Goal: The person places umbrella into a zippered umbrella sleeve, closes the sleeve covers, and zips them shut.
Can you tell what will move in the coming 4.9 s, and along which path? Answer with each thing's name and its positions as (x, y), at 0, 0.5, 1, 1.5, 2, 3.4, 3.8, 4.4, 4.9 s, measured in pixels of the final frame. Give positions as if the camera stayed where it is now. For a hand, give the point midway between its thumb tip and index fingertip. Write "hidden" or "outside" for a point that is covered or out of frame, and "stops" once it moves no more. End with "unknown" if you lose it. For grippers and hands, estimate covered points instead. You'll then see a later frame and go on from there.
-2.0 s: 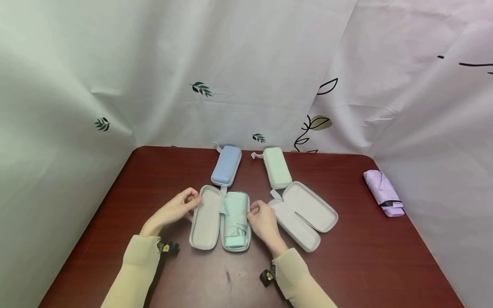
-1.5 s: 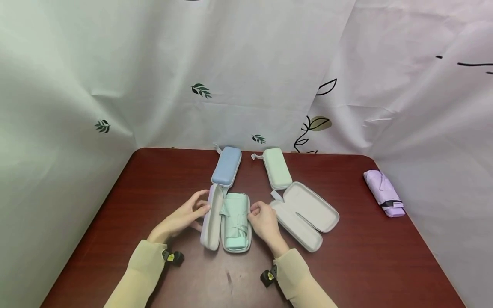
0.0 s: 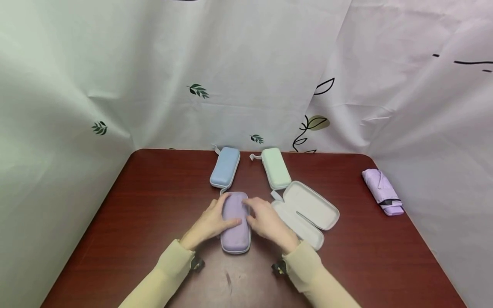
purple zippered umbrella case: (236, 222) (235, 223) (237, 222) (236, 222) (236, 222) (238, 206) (238, 205) (236, 203) (237, 210)
left hand: (231, 208) (226, 207) (218, 219) (218, 216) (218, 219) (202, 226) (203, 222) (212, 222) (210, 217)
right hand: (241, 212) (227, 219) (230, 217) (232, 217) (233, 220) (232, 208) (227, 210) (222, 204) (234, 198)

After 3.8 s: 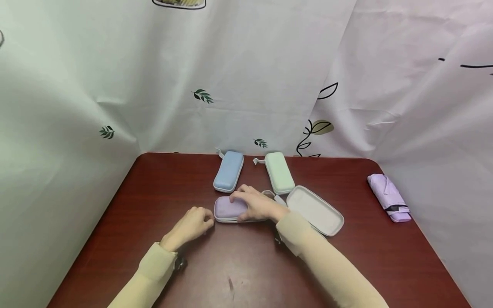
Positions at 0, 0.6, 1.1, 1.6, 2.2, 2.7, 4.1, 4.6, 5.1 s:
purple zippered umbrella case: (240, 209) (239, 207) (239, 213) (238, 216) (229, 215) (230, 204) (230, 215) stops
left hand: (206, 226) (215, 225) (213, 220) (215, 215) (204, 216) (198, 223) (206, 212) (227, 195) (253, 199)
right hand: (229, 214) (225, 208) (237, 201) (232, 214) (229, 215) (227, 208) (230, 216) (274, 188) (352, 183)

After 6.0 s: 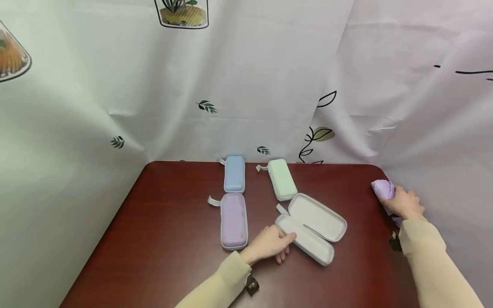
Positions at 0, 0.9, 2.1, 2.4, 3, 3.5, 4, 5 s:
pale green zippered umbrella case: (311, 228) (311, 229) (307, 232) stops
folded lilac umbrella: hidden (391, 205) (332, 216) (316, 229) (316, 233) stops
left hand: (289, 246) (285, 240) (277, 222) stops

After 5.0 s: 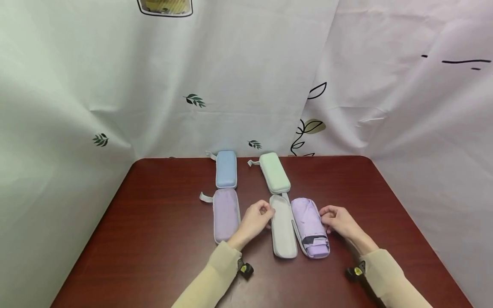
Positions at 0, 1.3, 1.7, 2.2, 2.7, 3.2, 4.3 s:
pale green zippered umbrella case: (297, 227) (311, 227) (311, 227) (311, 227) (312, 227) (307, 226) (300, 219)
left hand: (271, 213) (306, 223) (308, 225) (308, 220) (304, 218) (288, 222) (277, 220)
right hand: (319, 221) (319, 222) (320, 219) (310, 216) (311, 218) (309, 219) (304, 219)

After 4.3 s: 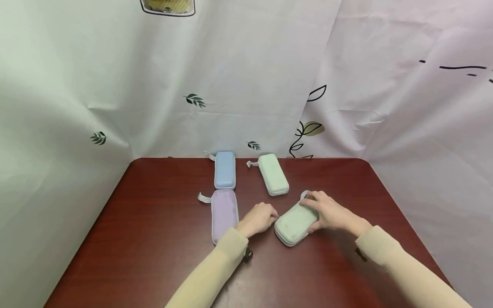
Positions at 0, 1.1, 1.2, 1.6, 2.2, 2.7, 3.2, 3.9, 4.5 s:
pale green zippered umbrella case: (299, 221) (293, 211) (292, 213) (292, 216) (293, 215) (291, 219) (283, 228) (281, 223) (286, 215)
left hand: (275, 221) (266, 229) (268, 231) (269, 230) (270, 227) (268, 224) (263, 226) (257, 225) (251, 225)
right hand: (302, 220) (295, 216) (295, 218) (301, 214) (293, 203) (283, 209) (283, 219) (286, 217) (294, 214)

